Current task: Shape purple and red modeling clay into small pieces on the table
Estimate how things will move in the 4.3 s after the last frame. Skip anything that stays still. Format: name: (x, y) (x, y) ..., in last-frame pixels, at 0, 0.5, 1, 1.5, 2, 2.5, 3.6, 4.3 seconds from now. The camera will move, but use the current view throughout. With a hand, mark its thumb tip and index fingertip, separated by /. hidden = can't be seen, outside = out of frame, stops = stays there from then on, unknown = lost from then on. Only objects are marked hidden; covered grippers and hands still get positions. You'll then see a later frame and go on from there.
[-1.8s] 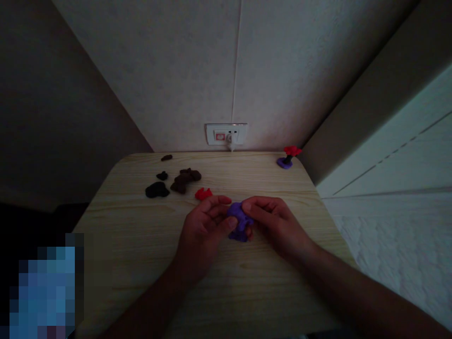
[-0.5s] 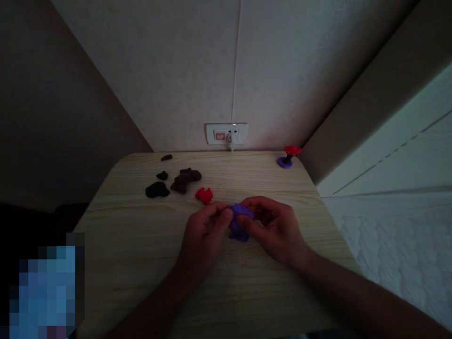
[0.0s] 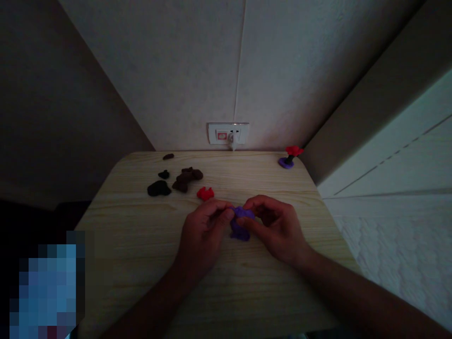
purple clay lump: (242, 216) (236, 214) (239, 216) (235, 218) (238, 211) (239, 217) (232, 226) (235, 221)
left hand: (234, 210)/(235, 215) (237, 212)/(236, 209) (239, 213)/(237, 213) (239, 215)/(224, 207) (239, 212)/(225, 204) (242, 217)/(238, 215) (230, 210)/(229, 220) (244, 216)/(238, 214)
right hand: (235, 227)/(243, 212) (236, 229)/(238, 212) (240, 215)/(239, 220) (235, 220)/(242, 222) (237, 220)/(241, 216) (237, 221)/(241, 221) (235, 228)/(237, 221) (242, 217)/(242, 221)

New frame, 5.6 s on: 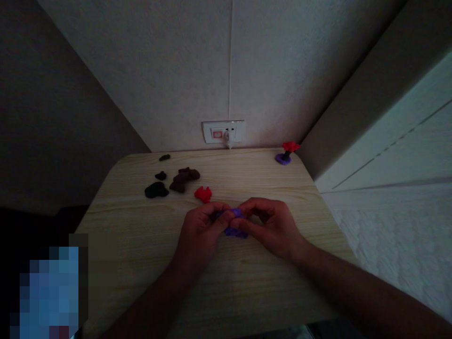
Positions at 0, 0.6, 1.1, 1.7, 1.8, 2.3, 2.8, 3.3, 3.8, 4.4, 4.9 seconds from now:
left hand: (236, 211)/(235, 214) (243, 213)/(241, 212) (232, 208)/(234, 214) (232, 206)/(229, 208) (233, 206)/(229, 203) (244, 219)/(240, 227) (247, 216)/(244, 216) (241, 215)/(242, 218) (238, 212)/(237, 217) (241, 216)/(237, 218) (240, 212)/(234, 210)
right hand: (230, 228)/(235, 218) (236, 211)/(238, 212) (235, 219)/(236, 215) (235, 221)/(243, 202) (236, 215)/(241, 195) (240, 204)/(240, 208) (239, 207)/(242, 209) (241, 205)/(240, 216) (236, 214)/(235, 208) (240, 203)/(243, 219) (234, 223)/(235, 218)

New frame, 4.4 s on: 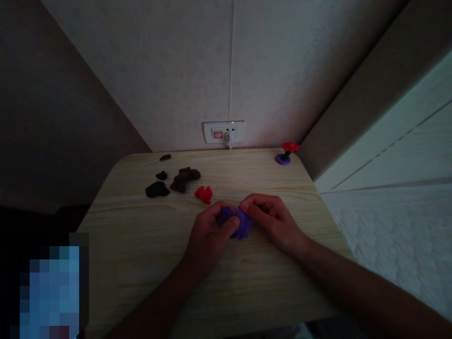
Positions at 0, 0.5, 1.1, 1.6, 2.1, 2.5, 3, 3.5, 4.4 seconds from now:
purple clay lump: (237, 220) (228, 213) (233, 219) (230, 212) (230, 218) (225, 217) (231, 219) (232, 213) (235, 210)
left hand: (241, 216)/(237, 217) (240, 212)/(234, 210) (236, 208)/(231, 213) (238, 208)/(234, 212) (239, 212)/(234, 210) (231, 209)/(228, 207) (234, 207)/(231, 207) (231, 203)/(219, 192) (235, 212)/(234, 207)
right hand: (240, 203)/(243, 219) (235, 222)/(235, 218) (239, 205)/(238, 219) (235, 218)/(240, 226) (235, 216)/(239, 226) (230, 230)/(236, 236) (239, 209)/(246, 227) (231, 233)/(228, 202) (235, 223)/(233, 211)

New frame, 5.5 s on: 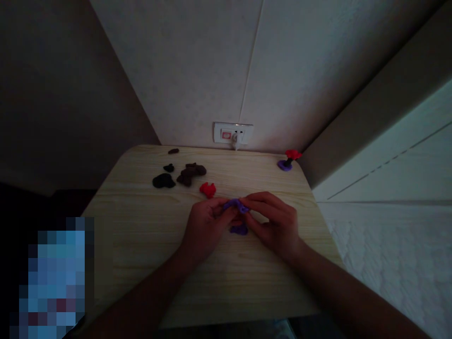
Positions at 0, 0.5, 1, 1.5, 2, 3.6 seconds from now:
left hand: (245, 207)/(242, 205) (242, 206)/(244, 204) (239, 203)/(241, 201) (241, 204)/(241, 208) (241, 204)/(240, 202) (217, 130)/(266, 137)
right hand: (245, 212)/(239, 204) (242, 219)/(231, 202) (239, 213)/(237, 198) (244, 212)/(235, 201) (238, 216)/(237, 205) (264, 139)/(217, 163)

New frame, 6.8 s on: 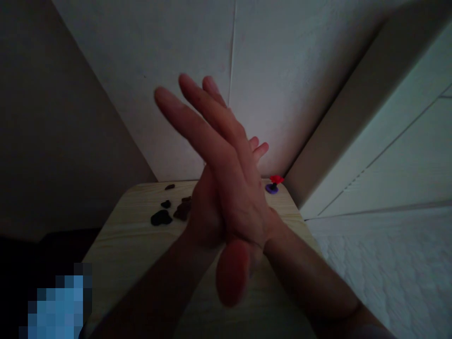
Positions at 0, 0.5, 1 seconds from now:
right hand: (147, 235)/(151, 111) (259, 171)/(217, 83) (209, 179)/(200, 90)

